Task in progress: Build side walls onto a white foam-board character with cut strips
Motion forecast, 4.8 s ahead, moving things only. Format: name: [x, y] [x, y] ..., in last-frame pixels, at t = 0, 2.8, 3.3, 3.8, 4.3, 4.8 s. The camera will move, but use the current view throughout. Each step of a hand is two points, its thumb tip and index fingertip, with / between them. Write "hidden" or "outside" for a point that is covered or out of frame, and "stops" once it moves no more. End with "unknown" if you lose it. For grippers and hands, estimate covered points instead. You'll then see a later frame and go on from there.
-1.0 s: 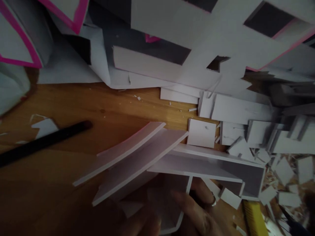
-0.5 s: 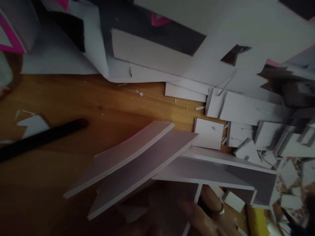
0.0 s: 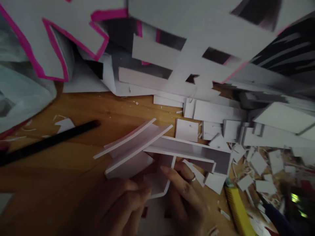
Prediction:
bent white foam-board strip: [161, 179] [153, 195] [125, 208] [95, 221] [64, 235] outside
blue hot glue gun: [275, 215] [269, 206] outside [214, 206] [191, 168] [186, 159]
right hand: [173, 178]/[162, 167] outside unknown

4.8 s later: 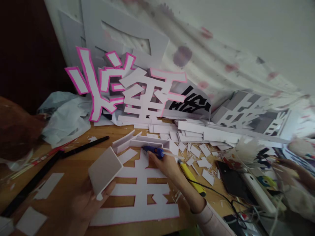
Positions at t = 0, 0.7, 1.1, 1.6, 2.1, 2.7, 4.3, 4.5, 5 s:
bent white foam-board strip: [105, 171] [106, 171] [107, 170] [107, 169] [107, 167] [107, 166] [124, 158] [139, 156] [142, 154]
blue hot glue gun: [155, 151] [155, 154] [155, 153] [155, 156] [155, 161] [155, 162] [209, 173] stops
left hand: [98, 174]/[93, 178] [97, 174]/[94, 177] [97, 175]/[94, 177] [98, 173]/[91, 180] [102, 174]/[91, 178] [103, 174]/[90, 179] [119, 169]/[109, 164] [137, 166]/[128, 163] [141, 163]/[135, 161]
right hand: [149, 152]/[154, 159] [149, 155]/[153, 160] [150, 153]/[154, 160] [150, 158]/[151, 159] [150, 162]/[151, 165] [150, 163]/[150, 167] unknown

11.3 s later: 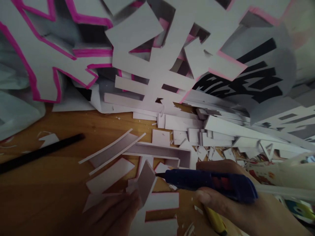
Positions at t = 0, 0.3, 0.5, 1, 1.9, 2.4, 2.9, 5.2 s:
bent white foam-board strip: hidden [146, 182] [146, 182] [148, 184] [133, 173] [145, 187] [142, 181] [144, 175]
blue hot glue gun: [209, 183] [212, 187] [212, 189] [228, 202] [245, 217] [237, 205] stops
right hand: [193, 188]/[191, 169] [197, 196]/[192, 172] [199, 197]/[196, 172] unknown

